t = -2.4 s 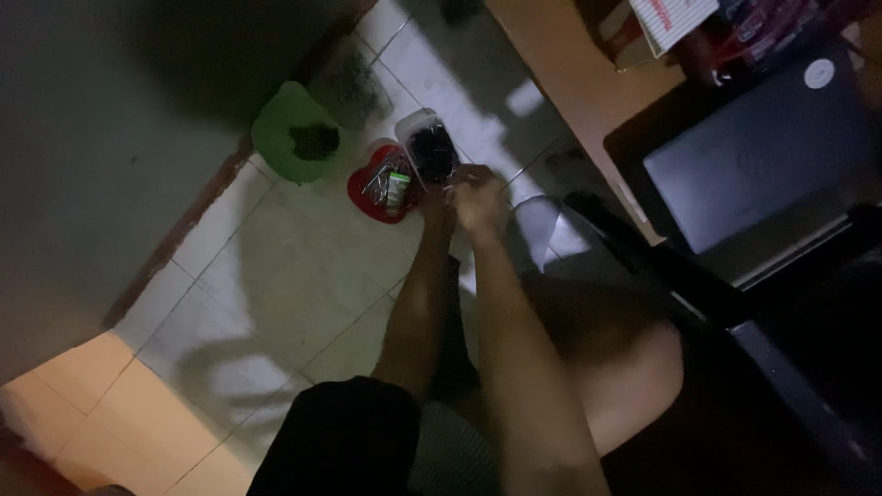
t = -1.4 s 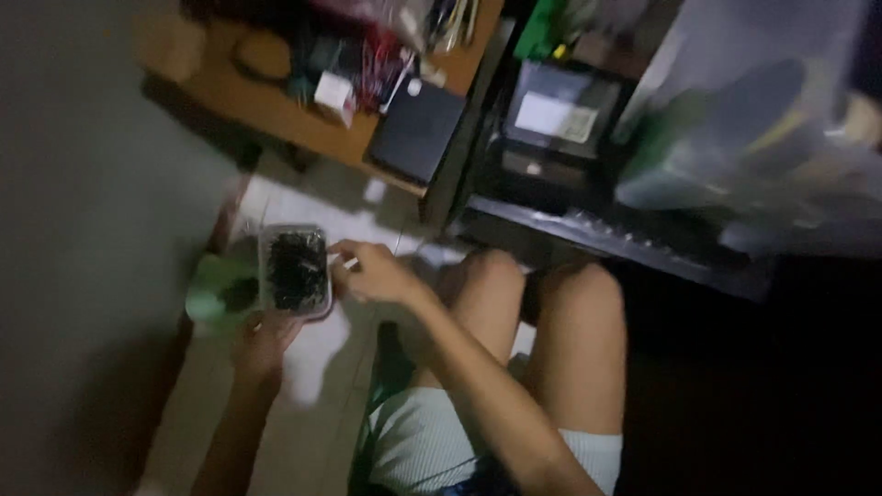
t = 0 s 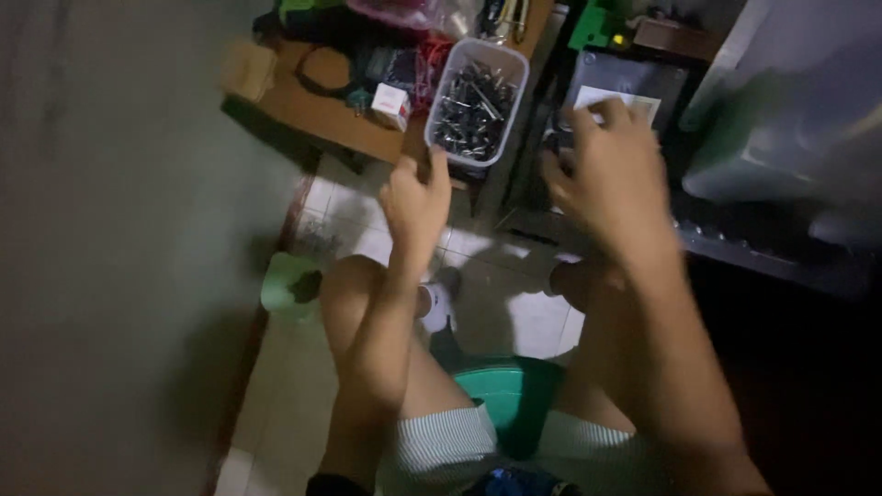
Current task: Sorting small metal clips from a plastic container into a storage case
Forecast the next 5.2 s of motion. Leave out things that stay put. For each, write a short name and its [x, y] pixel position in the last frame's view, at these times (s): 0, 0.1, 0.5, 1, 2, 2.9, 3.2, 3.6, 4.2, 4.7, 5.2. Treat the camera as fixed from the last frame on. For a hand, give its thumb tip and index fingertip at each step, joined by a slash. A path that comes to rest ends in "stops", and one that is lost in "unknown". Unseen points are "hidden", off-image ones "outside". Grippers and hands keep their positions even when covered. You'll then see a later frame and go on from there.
thin metal piece with white tag: hidden hidden hidden hidden hidden [520, 97] [571, 144] [574, 146] [579, 148] stops
left hand: [437, 150]/[431, 180] [449, 168]/[443, 201] [551, 192]/[534, 188] [543, 192]/[530, 172] [536, 208]/[531, 200] [547, 189]/[528, 186] [548, 187]/[538, 184] [550, 186]/[539, 184] [542, 195]/[526, 193] [519, 210]/[518, 193] [522, 212]/[522, 197]
right hand: [545, 156]/[562, 115] [557, 182]/[573, 160] [575, 198]/[582, 200] [558, 171]/[566, 170] [478, 108]/[496, 92] [519, 107]/[533, 109] [580, 151]/[587, 149] [584, 146]/[594, 146] [543, 132]/[552, 125] [461, 133]/[465, 116] [468, 140]/[469, 134]

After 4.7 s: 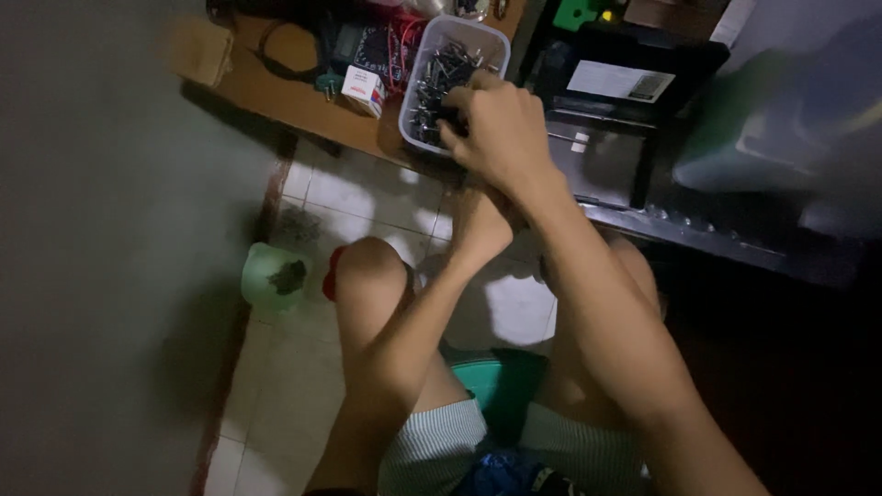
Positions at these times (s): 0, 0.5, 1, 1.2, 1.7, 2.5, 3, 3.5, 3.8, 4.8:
thin dark metal pin: hidden hidden hidden hidden [526, 110] [571, 116] hidden hidden hidden hidden
small silver metal pin: hidden hidden hidden hidden hidden hidden hidden hidden [451, 96] [562, 129]
left hand: [509, 203]/[508, 185] [512, 206]/[512, 190] [507, 218]/[509, 202] [503, 225]/[506, 208] [538, 184]/[525, 183] [542, 182]/[528, 186] [526, 196]/[510, 193] [517, 203]/[507, 181] [508, 207]/[495, 208] [544, 182]/[528, 185]
right hand: [444, 123]/[449, 103] [452, 130]/[454, 123] [456, 112]/[471, 110] [463, 101]/[481, 103] [547, 110]/[549, 112] [587, 126]/[591, 119] [498, 125]/[501, 114] [451, 114]/[455, 104] [460, 99]/[462, 97] [573, 141]/[576, 126]

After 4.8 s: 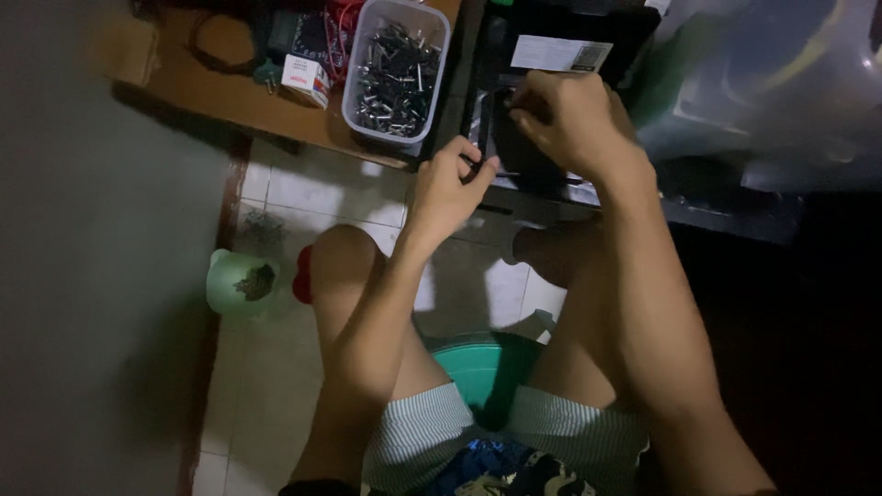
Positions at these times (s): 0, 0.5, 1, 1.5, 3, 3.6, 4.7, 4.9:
left hand: [495, 159]/[480, 165] [485, 172]/[459, 183] [465, 184]/[467, 184] [462, 188]/[466, 182] [497, 164]/[479, 162] [493, 166]/[467, 177] [464, 189]/[466, 183] [464, 190]/[467, 183]
right hand: [519, 117]/[521, 101] [434, 84]/[445, 72] [389, 58]/[407, 42] [399, 62]/[420, 50] [526, 120]/[526, 121] [476, 93]/[478, 100] [391, 101]/[404, 92] [393, 102]/[402, 86]

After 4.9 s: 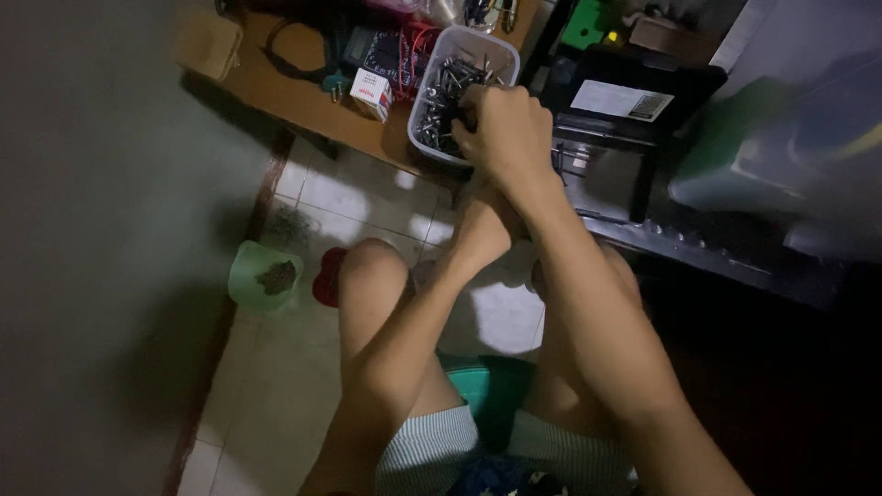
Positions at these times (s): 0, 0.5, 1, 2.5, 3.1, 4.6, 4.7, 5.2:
small metal clip: hidden hidden [466, 118] [480, 105] [484, 103] [581, 159] [582, 159] hidden
left hand: [510, 216]/[513, 210] [506, 220]/[513, 213] [514, 214]/[513, 209] [543, 199]/[513, 212] [546, 196]/[519, 212] [553, 194]/[535, 194] [551, 194]/[532, 194] [547, 196]/[519, 204]
right hand: [459, 125]/[469, 112] [461, 129]/[469, 117] [471, 118]/[474, 115] [490, 98]/[491, 104] [494, 96]/[493, 105] [591, 159]/[588, 149] [595, 155]/[592, 143] [543, 124]/[540, 121]

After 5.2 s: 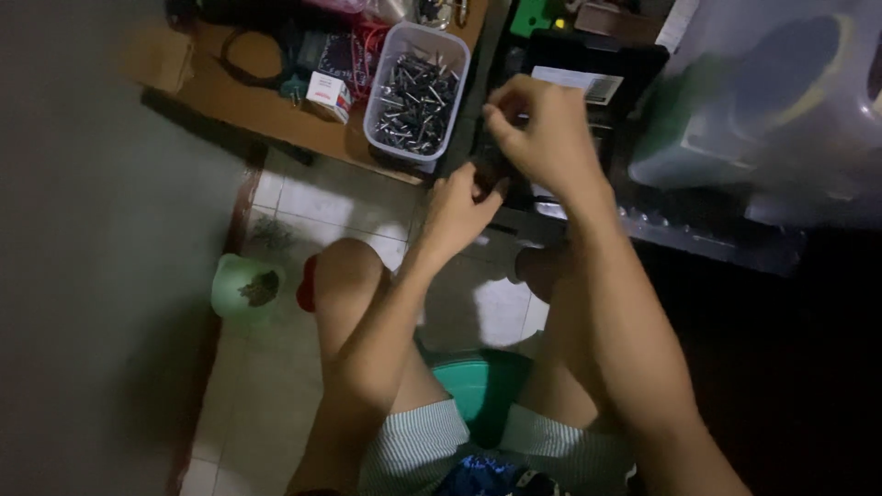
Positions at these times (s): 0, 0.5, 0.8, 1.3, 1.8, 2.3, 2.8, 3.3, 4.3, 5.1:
short silver metal piece: hidden hidden hidden hidden hidden hidden hidden [393, 110] [504, 126] [530, 127]
left hand: [506, 184]/[481, 195] [475, 205]/[480, 204] [475, 204]/[479, 203] [473, 202]/[478, 201] [471, 201]/[477, 200] [472, 203]/[478, 202] [471, 206]/[477, 204] [469, 209]/[477, 209] [507, 183]/[491, 178] [508, 181]/[492, 181]
right hand: [491, 112]/[488, 110] [400, 123]/[415, 94] [395, 125]/[403, 92] [394, 130]/[403, 103] [398, 127]/[406, 111] [402, 126]/[406, 112] [402, 132]/[409, 112] [399, 113]/[406, 111] [512, 112]/[521, 113] [534, 130]/[530, 121]

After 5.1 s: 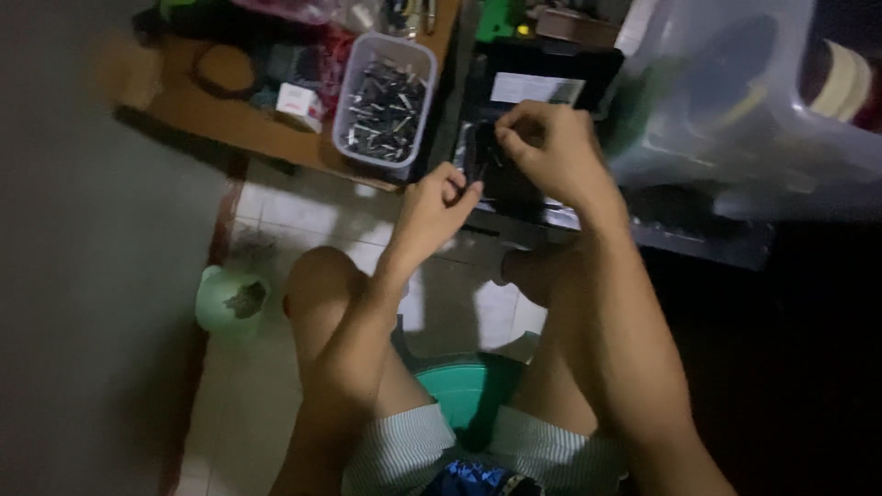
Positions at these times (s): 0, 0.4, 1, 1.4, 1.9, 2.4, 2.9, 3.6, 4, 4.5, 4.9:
small dark metal clip: hidden hidden hidden hidden hidden hidden hidden [390, 96] [391, 93] [432, 103] [486, 121]
left hand: [478, 187]/[464, 186] [474, 189]/[459, 190] [458, 207]/[451, 210] [448, 209]/[443, 211] [447, 209]/[442, 208] [448, 208]/[444, 203] [450, 210]/[448, 202] [449, 204]/[452, 197] [448, 207]/[453, 211] [455, 198]/[444, 212] [474, 191]/[462, 191]
right hand: [500, 136]/[496, 126] [485, 118]/[484, 118] [381, 117]/[381, 83] [373, 131]/[373, 73] [384, 127]/[385, 98] [402, 128]/[381, 103] [401, 128]/[385, 104] [389, 107]/[393, 91] [389, 109]/[394, 92] [439, 113]/[432, 93] [496, 127]/[498, 112]

